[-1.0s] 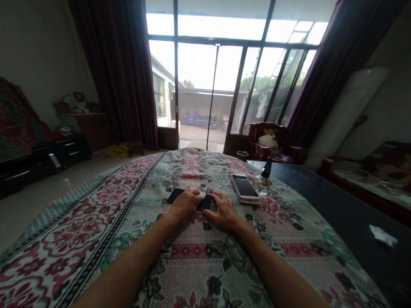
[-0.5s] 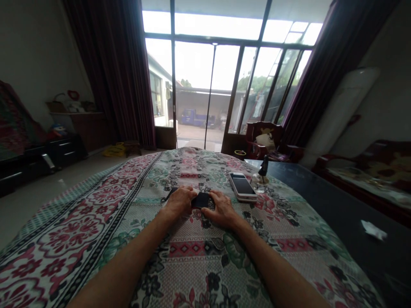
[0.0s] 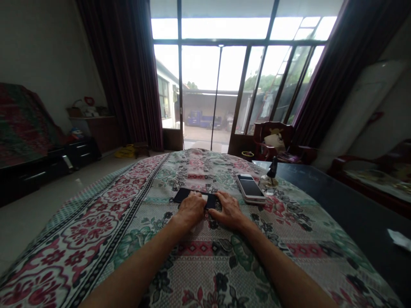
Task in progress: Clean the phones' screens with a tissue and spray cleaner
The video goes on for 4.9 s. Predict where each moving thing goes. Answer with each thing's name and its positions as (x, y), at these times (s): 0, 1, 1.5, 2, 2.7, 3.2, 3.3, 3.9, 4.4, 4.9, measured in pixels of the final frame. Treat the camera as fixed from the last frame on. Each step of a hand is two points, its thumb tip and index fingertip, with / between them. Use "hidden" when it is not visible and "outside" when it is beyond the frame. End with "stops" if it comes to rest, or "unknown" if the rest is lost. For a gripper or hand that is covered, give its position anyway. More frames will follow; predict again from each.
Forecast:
white tissue: (204, 198) (187, 194) (205, 192) (210, 196) (212, 192) (211, 200) (214, 196) (191, 197) (197, 195) (202, 198)
left hand: (206, 207)/(205, 209) (186, 195)/(188, 199) (204, 198)/(208, 198) (209, 201)/(213, 203) (210, 196)/(214, 200) (211, 211)/(218, 208) (212, 203)/(216, 205) (190, 201)/(196, 200) (195, 198)/(201, 198) (202, 204)/(207, 204)
right hand: (211, 210)/(212, 195) (211, 210)/(212, 194) (210, 210)/(212, 196) (211, 211)/(211, 196) (226, 197)/(219, 200) (225, 198)/(219, 199) (225, 198)/(219, 199) (214, 206)/(213, 196) (208, 213)/(211, 193) (209, 212)/(212, 192)

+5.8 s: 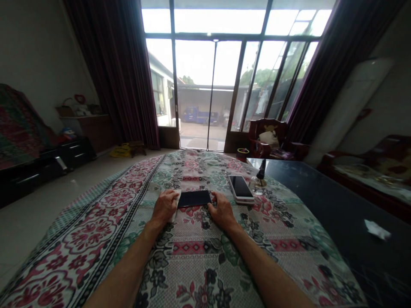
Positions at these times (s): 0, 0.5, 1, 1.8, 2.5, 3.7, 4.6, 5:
white tissue: (177, 199) (173, 221) (171, 232) (179, 216) (191, 199) (199, 200) (198, 199) (195, 206)
left hand: (172, 199)/(180, 196) (177, 202)/(182, 201) (179, 216)/(191, 213) (182, 204)/(187, 207) (193, 197)/(196, 200) (201, 206)/(202, 213) (199, 204)/(202, 209) (194, 213)/(199, 216)
right hand: (211, 203)/(211, 194) (211, 204)/(208, 195) (208, 211)/(201, 196) (193, 218)/(200, 195) (197, 220)/(201, 210) (197, 220)/(203, 215) stops

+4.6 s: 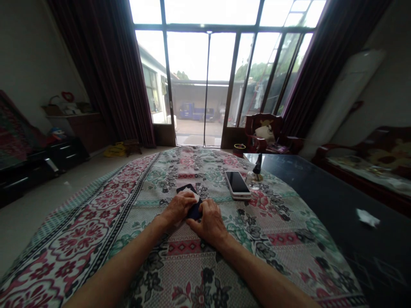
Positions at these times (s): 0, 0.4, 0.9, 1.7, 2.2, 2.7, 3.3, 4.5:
white tissue: (194, 197) (191, 203) (184, 189) (184, 187) (188, 187) (194, 196) (194, 190) (180, 190)
left hand: (195, 202)/(199, 206) (191, 211)/(195, 214) (184, 193)/(188, 193) (184, 189)/(188, 193) (188, 185)/(192, 190) (195, 205)/(198, 209) (198, 201)/(201, 206) (180, 192)/(185, 194)

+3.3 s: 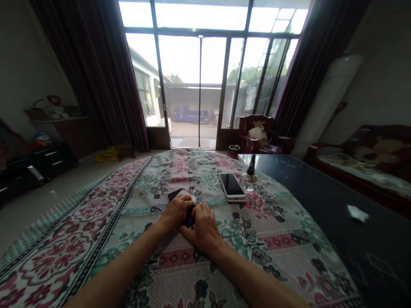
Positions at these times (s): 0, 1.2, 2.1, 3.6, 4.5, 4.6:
white tissue: (187, 195) (173, 195) hidden (179, 195) stops
left hand: (191, 206)/(195, 212) (173, 197)/(178, 199) (179, 194)/(186, 198) stops

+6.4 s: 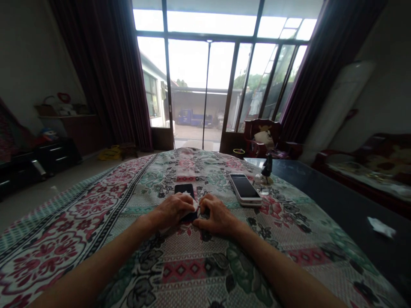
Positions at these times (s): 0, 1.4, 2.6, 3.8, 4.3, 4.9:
white tissue: (191, 203) (185, 193) (185, 193) (182, 202) (176, 207) (182, 207)
left hand: (192, 208)/(197, 216) (183, 197)/(189, 199) (186, 199)/(191, 202) (183, 209)/(184, 217) (176, 210)/(177, 221) (179, 208)/(179, 218)

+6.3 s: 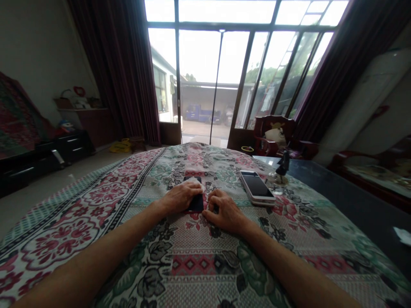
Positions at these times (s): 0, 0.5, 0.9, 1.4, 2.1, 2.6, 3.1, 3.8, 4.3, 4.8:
white tissue: (194, 182) (196, 187) (191, 185) (185, 200) (189, 204) (192, 204) (199, 195) (205, 192) (207, 196) (202, 197)
left hand: (194, 193)/(204, 193) (192, 195)/(200, 198) (187, 190)/(193, 185) (188, 191)/(193, 191) (187, 188)/(181, 198) (184, 193)/(190, 182) (181, 192)/(189, 181) (197, 205)/(193, 177) (187, 213)/(191, 184) (186, 212)/(188, 189)
right hand: (205, 212)/(212, 213) (206, 212)/(209, 209) (207, 211)/(210, 209) (207, 212)/(210, 209) (203, 205)/(202, 194) (186, 216)/(190, 197) (208, 205)/(202, 190) (218, 200)/(208, 187) (214, 203)/(209, 197) (208, 203)/(200, 197)

